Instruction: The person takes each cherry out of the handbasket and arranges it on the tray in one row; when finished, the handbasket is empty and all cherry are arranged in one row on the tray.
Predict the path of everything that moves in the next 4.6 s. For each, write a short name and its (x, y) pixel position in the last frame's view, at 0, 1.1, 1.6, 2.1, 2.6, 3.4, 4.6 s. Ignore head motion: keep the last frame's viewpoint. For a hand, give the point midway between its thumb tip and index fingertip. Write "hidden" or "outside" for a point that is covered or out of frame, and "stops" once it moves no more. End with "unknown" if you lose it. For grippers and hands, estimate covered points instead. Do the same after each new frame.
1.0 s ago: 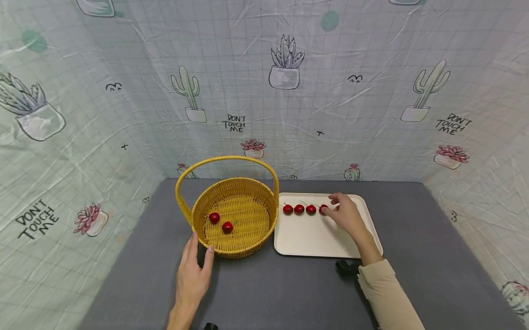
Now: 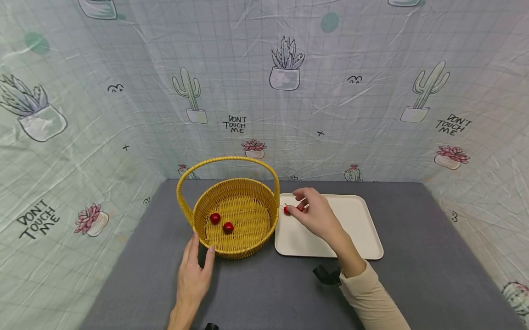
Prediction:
red cherry: (228, 227) (228, 227) (228, 227) (228, 227) (228, 228) (229, 223) (255, 213)
right hand: (289, 203) (237, 218) (228, 221) (224, 229) (224, 231) (224, 227) (253, 214)

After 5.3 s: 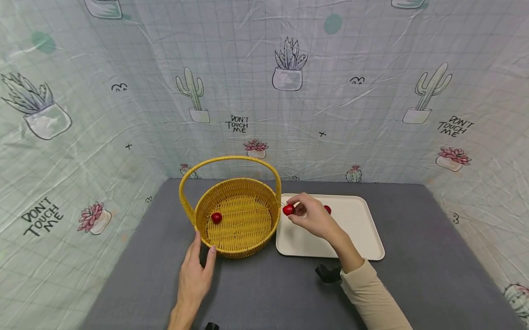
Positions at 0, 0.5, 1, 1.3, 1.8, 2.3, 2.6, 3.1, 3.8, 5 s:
red cherry: (288, 210) (314, 204) (331, 204) (336, 207) stops
right hand: (287, 212) (312, 205) (330, 204) (335, 206) (337, 210) (337, 199) (323, 193) (281, 196) (233, 201) (209, 200)

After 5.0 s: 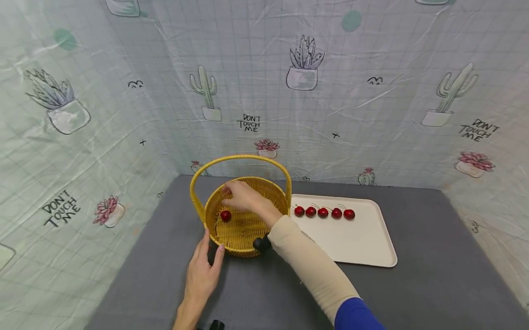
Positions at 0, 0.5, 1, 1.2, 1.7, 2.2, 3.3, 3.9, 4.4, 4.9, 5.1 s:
red cherry: (226, 215) (226, 215) (225, 215) (224, 215) (224, 207) (227, 201) (256, 206) (293, 206) (342, 205) (362, 211) (366, 212)
right hand: (220, 198) (218, 206) (221, 217) (221, 217) (219, 210) (221, 205) (253, 209) (289, 208) (339, 206) (360, 210) (363, 211)

